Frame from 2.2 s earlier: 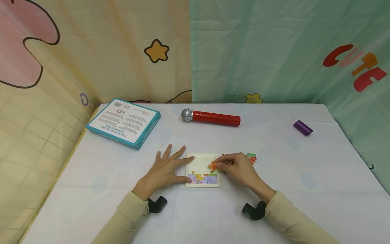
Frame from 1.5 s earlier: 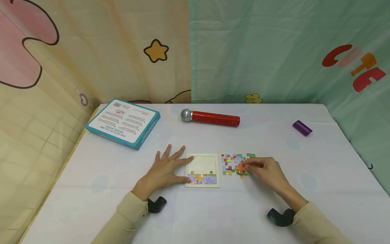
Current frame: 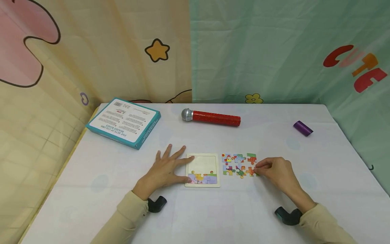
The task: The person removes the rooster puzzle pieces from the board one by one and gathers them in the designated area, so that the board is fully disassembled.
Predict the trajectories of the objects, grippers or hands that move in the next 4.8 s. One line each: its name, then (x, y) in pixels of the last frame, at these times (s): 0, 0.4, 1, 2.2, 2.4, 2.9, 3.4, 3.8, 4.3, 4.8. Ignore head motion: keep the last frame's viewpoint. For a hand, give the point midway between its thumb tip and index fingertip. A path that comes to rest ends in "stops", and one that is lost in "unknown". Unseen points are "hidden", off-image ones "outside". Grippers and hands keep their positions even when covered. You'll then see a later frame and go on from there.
purple and pink corner puzzle piece: (192, 179) (192, 179) (192, 179) (192, 179) (192, 179) (192, 178) (192, 178) (196, 177) (211, 180) (227, 185)
right hand: (254, 171) (255, 170) (245, 167) (195, 178) (195, 178) (195, 178) (194, 177) (198, 176) (215, 180) (231, 184)

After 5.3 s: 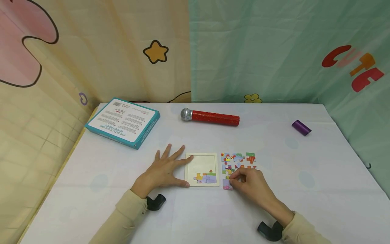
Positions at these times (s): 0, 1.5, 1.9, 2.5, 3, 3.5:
right hand: (230, 183) (227, 181) (213, 178) (205, 178) stops

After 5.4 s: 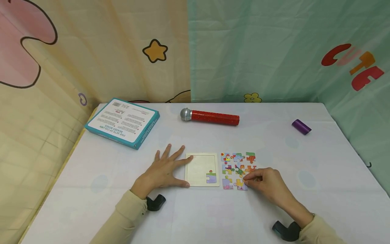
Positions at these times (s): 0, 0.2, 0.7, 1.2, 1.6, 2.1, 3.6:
right hand: (245, 184) (245, 184) (243, 178) (220, 173) (211, 174) (211, 175) unknown

